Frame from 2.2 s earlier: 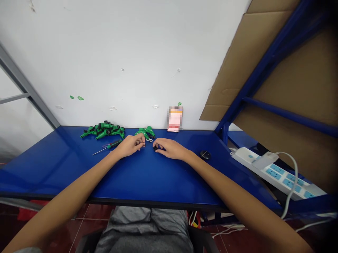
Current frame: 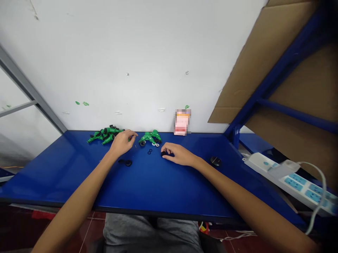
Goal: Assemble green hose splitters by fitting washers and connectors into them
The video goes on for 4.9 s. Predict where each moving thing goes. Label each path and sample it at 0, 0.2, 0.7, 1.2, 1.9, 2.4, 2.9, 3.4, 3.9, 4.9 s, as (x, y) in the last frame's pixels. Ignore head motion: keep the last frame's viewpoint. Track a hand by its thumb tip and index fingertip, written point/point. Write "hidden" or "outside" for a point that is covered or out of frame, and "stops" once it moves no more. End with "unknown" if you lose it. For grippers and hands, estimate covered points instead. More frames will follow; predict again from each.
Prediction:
black round connector cap: (129, 163) (129, 163) (129, 163) (129, 163) (128, 161) (135, 154) (138, 153) hidden hidden (138, 154)
left hand: (133, 137)/(138, 136) (133, 136)/(137, 136) (135, 137)/(139, 137) (134, 137)/(137, 137) (125, 166)/(130, 158) (134, 157)/(136, 153) (143, 154)/(149, 151) (148, 153)/(150, 154) (147, 151)/(148, 152) (146, 142)/(145, 143)

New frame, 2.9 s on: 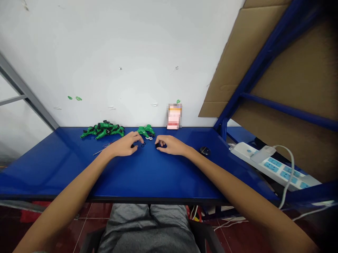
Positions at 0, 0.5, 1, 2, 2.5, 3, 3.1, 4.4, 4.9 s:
left hand: (137, 147)/(143, 144) (142, 147)/(144, 148) (141, 144)/(142, 146) (140, 135)/(139, 136) (134, 135)/(133, 136) (138, 139)/(140, 140) (138, 139)/(141, 140) (138, 141)/(138, 138) (138, 142)/(139, 138)
right hand: (158, 149)/(157, 146) (156, 150)/(155, 148) (156, 150)/(154, 149) (155, 142)/(154, 141) (156, 142)/(155, 140) (157, 143)/(155, 141) (156, 143)/(155, 142) (160, 140)/(157, 139) (159, 140)/(157, 140)

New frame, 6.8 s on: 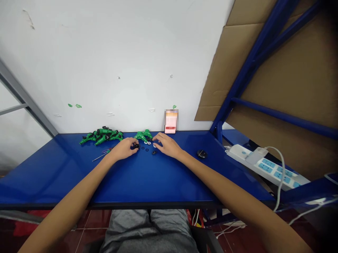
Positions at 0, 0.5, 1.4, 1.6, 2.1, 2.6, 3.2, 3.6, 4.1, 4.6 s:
black connector with metal insert: (136, 146) (137, 145) (145, 146) stops
left hand: (137, 149)/(139, 146) (139, 148)/(140, 145) (146, 149)/(148, 146) (146, 149)/(149, 144) (146, 150)/(149, 145) (146, 148)/(149, 144) (147, 150)/(149, 146) (147, 149)/(151, 144) (150, 147)/(149, 144) (150, 149)/(150, 145)
right hand: (155, 144)/(152, 141) (152, 145)/(151, 146) (147, 147)/(150, 146) (148, 146)/(150, 144) (151, 146)/(149, 147) (148, 146)/(151, 148) (150, 146)/(151, 147) (146, 147)/(151, 144) stops

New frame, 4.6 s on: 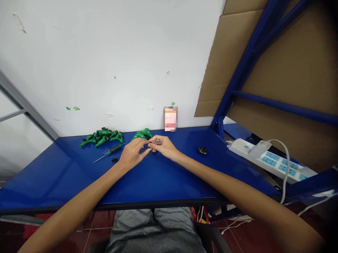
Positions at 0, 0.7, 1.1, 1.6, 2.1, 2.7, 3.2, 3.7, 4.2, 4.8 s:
right hand: (146, 146)/(148, 144) (146, 145)/(144, 144) (147, 148)/(146, 140) (145, 148)/(144, 143) (146, 145)/(145, 145) (146, 148)/(143, 146) (147, 151)/(143, 144) (145, 148)/(144, 147) (144, 148)/(143, 151) (144, 148)/(144, 151)

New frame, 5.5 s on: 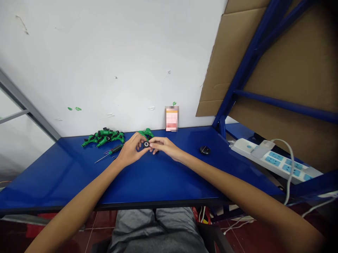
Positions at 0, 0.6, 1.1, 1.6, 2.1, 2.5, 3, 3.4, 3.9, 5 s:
green hose splitter: (143, 134) (143, 134) (143, 134) (143, 134) (143, 134) (143, 134) (143, 134) (143, 134) (143, 134) (153, 141)
black connector with metal insert: (146, 144) (147, 145) (141, 149) stops
white ring washer: (146, 144) (148, 144) (141, 149) (141, 150) (139, 149) (139, 149) (139, 149) (139, 149) (139, 149) hidden
white ring washer: hidden hidden (157, 144) (158, 145) (157, 144) (154, 144) (147, 142) (137, 140) (138, 140) (148, 142)
left hand: (150, 147)/(146, 143) (151, 148)/(148, 143) (143, 151)/(143, 149) (141, 152)/(144, 150) (138, 151)/(146, 147) (150, 147)/(152, 143) (148, 143)/(147, 142) (135, 139)/(136, 139) (137, 138)/(140, 138) (149, 141)/(147, 141)
right hand: (148, 145)/(147, 146) (149, 147)/(149, 147) (162, 139)/(161, 140) (158, 146)/(157, 144) (158, 145)/(158, 144) (155, 146)/(154, 145) (149, 149)/(147, 142) (147, 149)/(143, 142) (148, 147)/(144, 140) (150, 145)/(147, 140)

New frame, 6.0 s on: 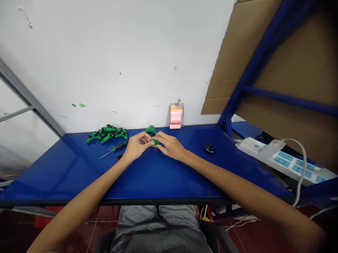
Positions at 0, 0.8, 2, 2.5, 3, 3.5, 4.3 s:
green hose splitter: (156, 142) (162, 138) stops
black connector with metal insert: (144, 148) (144, 148) (144, 148) (144, 148) (142, 146) (147, 136) (151, 139)
white ring washer: hidden hidden hidden hidden (143, 146) (147, 136) hidden
left hand: (154, 143)/(150, 142) (154, 145)/(158, 136) (154, 147)/(160, 134) (146, 137)/(151, 135) (144, 149)/(147, 144) (149, 140)/(150, 134) (153, 143)/(154, 136)
right hand: (154, 145)/(149, 141) (156, 140)/(155, 137) (158, 139)/(155, 134) (156, 140)/(154, 135) (157, 140)/(157, 135) (158, 141)/(158, 135) (155, 144)/(154, 138)

